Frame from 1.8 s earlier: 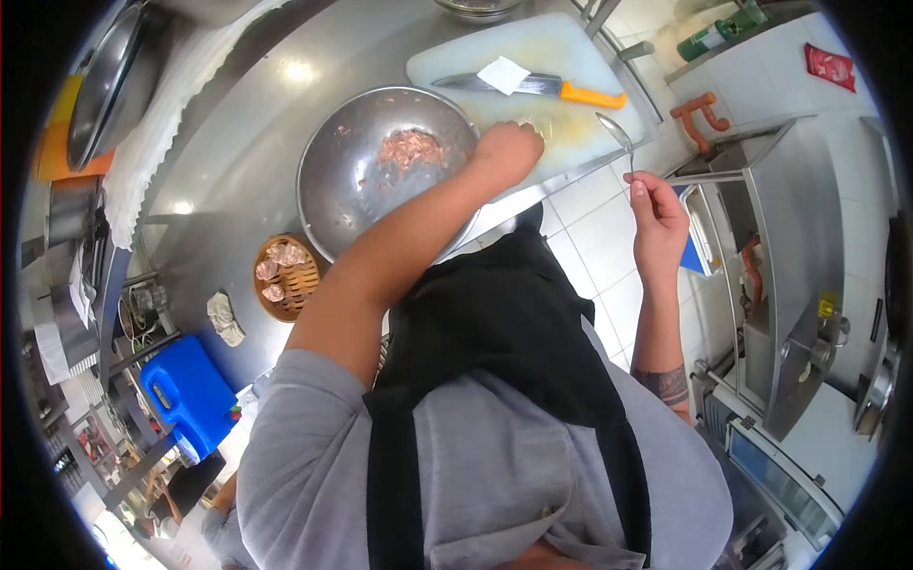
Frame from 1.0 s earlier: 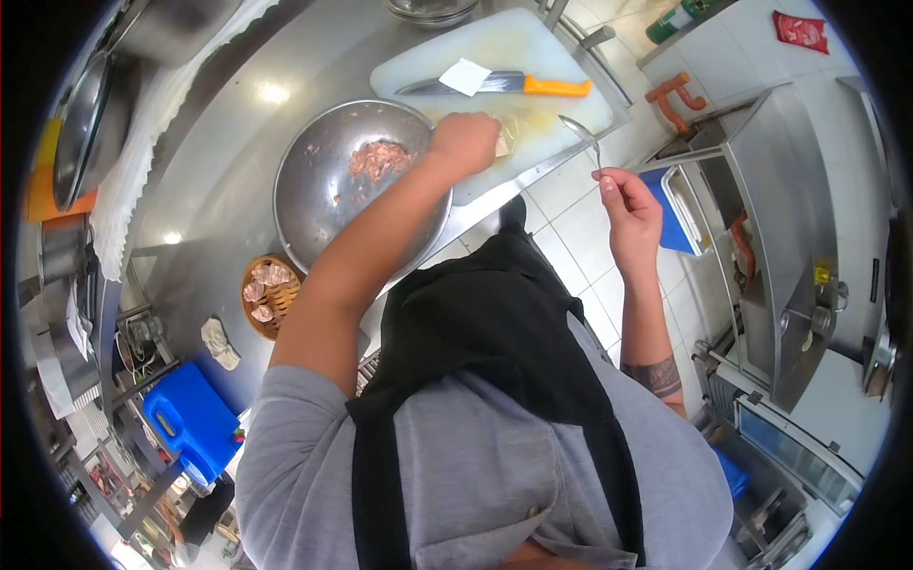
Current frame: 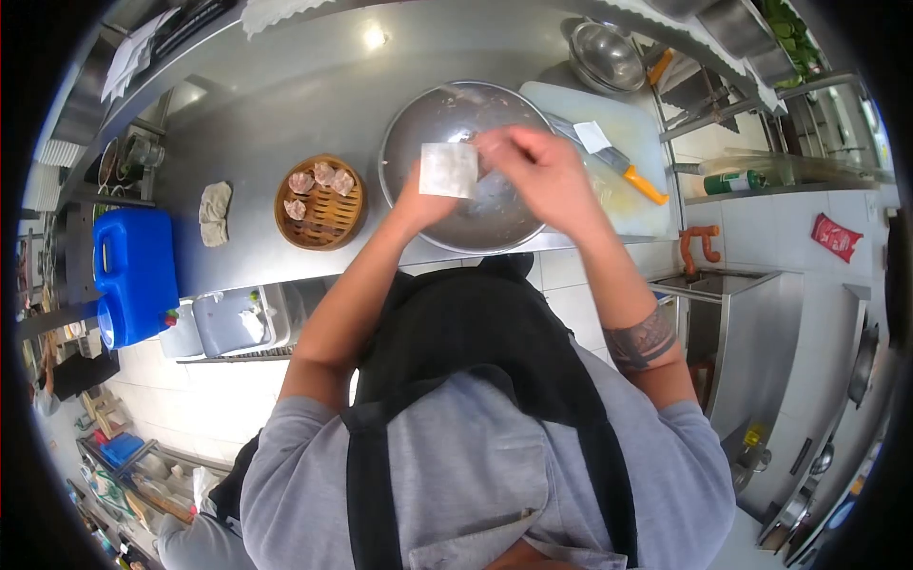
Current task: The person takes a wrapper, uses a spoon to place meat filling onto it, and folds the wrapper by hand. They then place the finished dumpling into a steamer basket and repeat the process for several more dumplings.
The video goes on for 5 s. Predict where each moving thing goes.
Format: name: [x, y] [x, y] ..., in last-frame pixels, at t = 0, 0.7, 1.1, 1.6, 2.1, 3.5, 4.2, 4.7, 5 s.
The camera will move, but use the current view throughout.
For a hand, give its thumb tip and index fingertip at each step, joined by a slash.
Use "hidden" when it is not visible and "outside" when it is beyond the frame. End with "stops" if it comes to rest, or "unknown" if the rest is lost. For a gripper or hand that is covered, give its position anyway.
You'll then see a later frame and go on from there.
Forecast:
metal spoon: [580, 168] [507, 178] [493, 198] [495, 192] [497, 229] [530, 189] [528, 217] [523, 222] [535, 218]
square dumpling wrapper: [448, 170] [409, 193] [409, 195] [409, 192] [411, 193] [464, 202] [483, 220] [495, 224] [490, 228]
left hand: [483, 170]/[477, 160] [431, 176]/[432, 174] [431, 179]/[432, 173] [429, 177]/[434, 170] [433, 176]/[432, 173] [492, 218]/[498, 200] [501, 231]/[514, 213] [509, 236]/[513, 201] [514, 245]/[511, 207]
right hand: [490, 147]/[483, 140] [541, 192]/[541, 189] [543, 196]/[525, 191] [525, 189]/[517, 185] [524, 224]/[519, 224] [585, 232]/[563, 202] [624, 242]/[589, 219] [610, 253]/[576, 229] [631, 257]/[598, 222]

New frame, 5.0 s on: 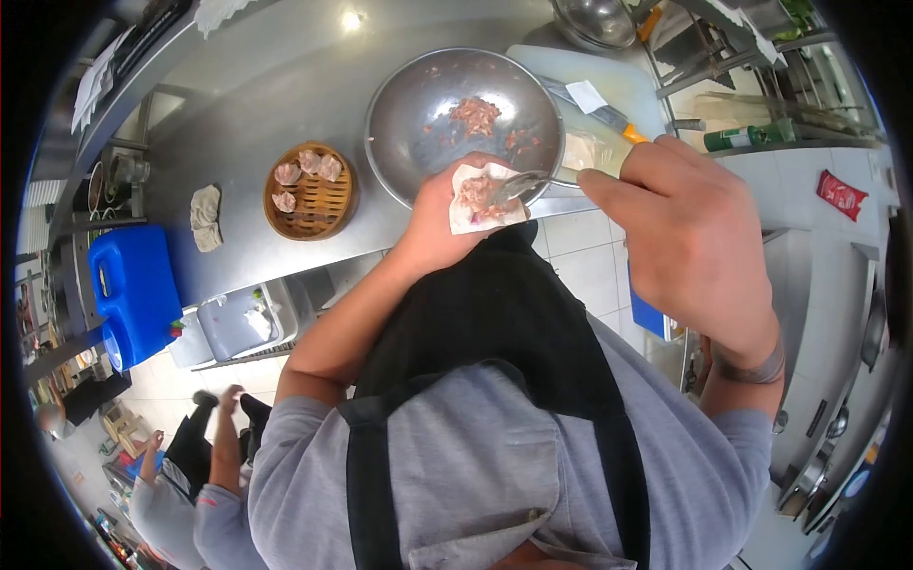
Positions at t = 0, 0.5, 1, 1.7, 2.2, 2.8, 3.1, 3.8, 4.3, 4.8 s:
metal spoon: [531, 182] [512, 187] [573, 177] [536, 173] [526, 169] [542, 182] [535, 179] [540, 176] [532, 180] [515, 147]
square dumpling wrapper: [485, 198] [487, 188] [464, 164] [509, 154] [491, 155] [496, 174] [507, 159] [485, 179] [484, 171] [475, 148]
left hand: [512, 213]/[506, 173] [531, 215]/[510, 159] [502, 170]/[497, 148] [553, 202]/[545, 106] [542, 202]/[525, 170] [538, 223]/[533, 194] [549, 207]/[528, 176] [542, 206]/[539, 170] [540, 199]/[517, 180] [534, 161]/[509, 135]
right hand: [642, 218]/[602, 181] [600, 225]/[571, 188] [635, 205]/[618, 183] [557, 188]/[550, 175] [550, 180]/[542, 171] [565, 191]/[557, 183] [572, 192]/[561, 186] [565, 191]/[556, 182] [563, 195]/[554, 181] [585, 190]/[559, 166]

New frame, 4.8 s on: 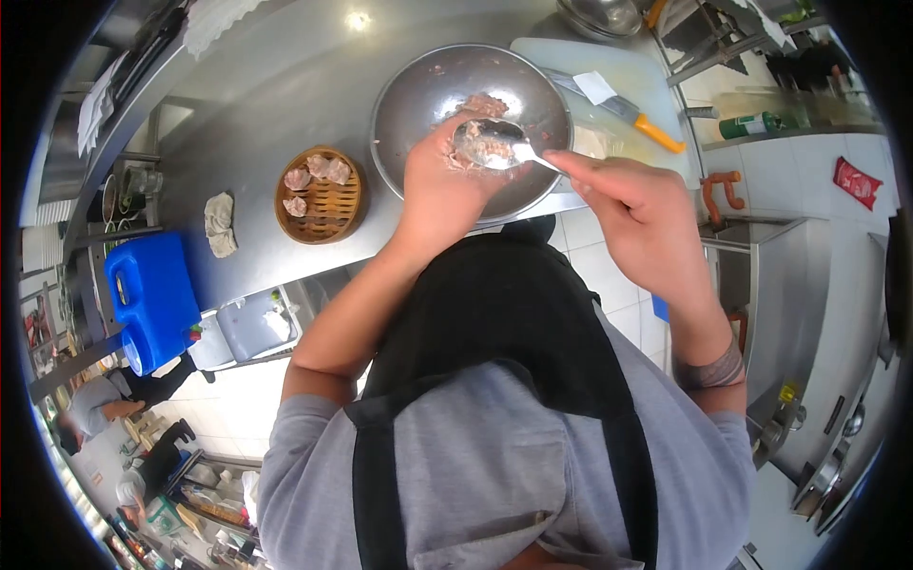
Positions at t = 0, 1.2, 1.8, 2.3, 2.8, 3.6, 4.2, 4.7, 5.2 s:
metal spoon: [511, 147] [518, 149] [538, 163] [524, 157] [538, 163] [499, 121] [462, 177] [484, 169] [459, 206]
square dumpling wrapper: [472, 150] [462, 123] [480, 145] [481, 155] [464, 157] [457, 155] [409, 149] [449, 165] [341, 207]
left hand: [533, 160]/[506, 134] [520, 127]/[512, 117] [530, 214]/[519, 178] [535, 205]/[528, 164] [534, 179]/[516, 160] [503, 167]/[484, 139] [454, 145]/[436, 142] [456, 196]/[443, 143] [340, 217]/[336, 195]
right hand: [587, 189]/[558, 165] [558, 167]/[557, 158] [555, 165]/[555, 161] [560, 162]/[558, 161] [556, 168]/[555, 166] [581, 143]/[567, 126] [521, 180]/[511, 174] [526, 175]/[521, 170] [506, 202]/[500, 198]

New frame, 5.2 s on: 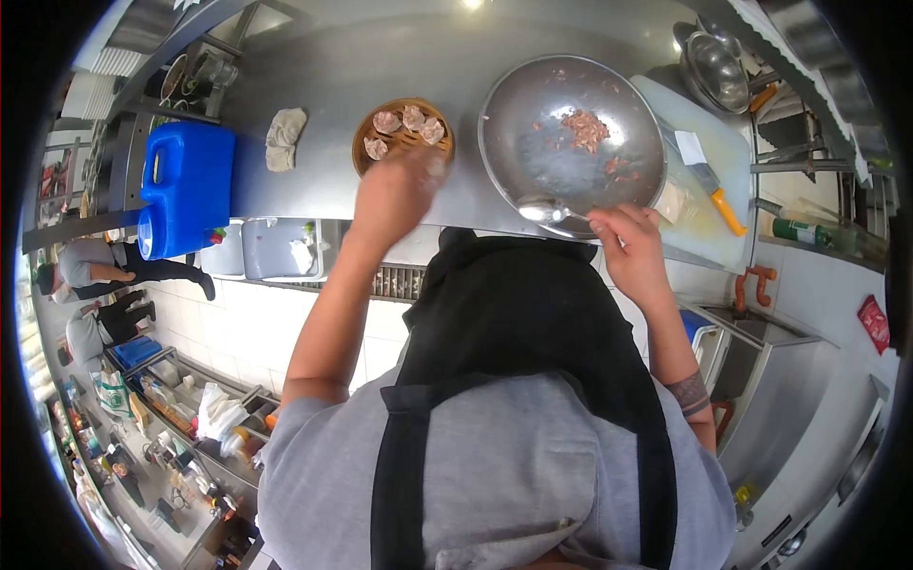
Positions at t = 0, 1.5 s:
metal spoon: [553, 212] [750, 280]
square dumpling wrapper: [432, 167] [463, 132]
left hand: [431, 177]/[434, 154] [672, 211]/[673, 210]
right hand: [597, 225]/[593, 220] [736, 306]/[726, 299]

